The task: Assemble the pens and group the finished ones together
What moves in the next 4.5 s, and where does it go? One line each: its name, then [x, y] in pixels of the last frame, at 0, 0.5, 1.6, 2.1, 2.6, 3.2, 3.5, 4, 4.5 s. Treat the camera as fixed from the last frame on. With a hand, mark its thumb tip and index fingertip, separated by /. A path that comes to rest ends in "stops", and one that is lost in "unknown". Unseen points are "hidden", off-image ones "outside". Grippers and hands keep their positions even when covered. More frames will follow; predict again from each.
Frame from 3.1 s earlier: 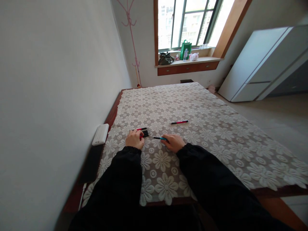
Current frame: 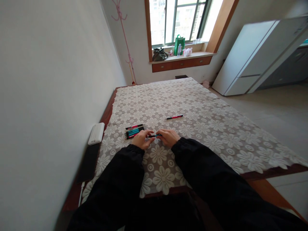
left hand: [153, 138]/[153, 134] [150, 135]/[149, 137] [147, 135]/[149, 132] [150, 138]/[151, 137] [150, 138]/[151, 138] [151, 140]/[151, 140] [151, 140]/[152, 139] [150, 139]/[152, 138] [147, 137]/[152, 137]
right hand: [156, 137]/[156, 136] [157, 137]/[155, 136] [163, 133]/[157, 133] [165, 133]/[159, 132] [165, 131]/[160, 129] [162, 136]/[161, 136] [160, 137]/[161, 136] [160, 137]/[160, 137] [163, 133]/[161, 133]

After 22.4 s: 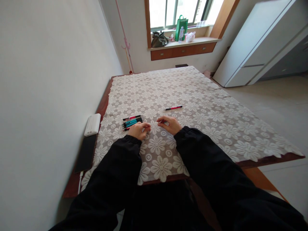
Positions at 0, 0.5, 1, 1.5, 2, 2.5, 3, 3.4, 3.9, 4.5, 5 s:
right hand: [157, 124]/[157, 123] [158, 125]/[157, 122] [166, 123]/[161, 118] [166, 121]/[164, 121] [161, 125]/[159, 123] [164, 124]/[162, 124] [163, 124]/[160, 123] [162, 124]/[159, 123] [161, 124]/[159, 123] [160, 124]/[158, 124] [161, 123]/[159, 121]

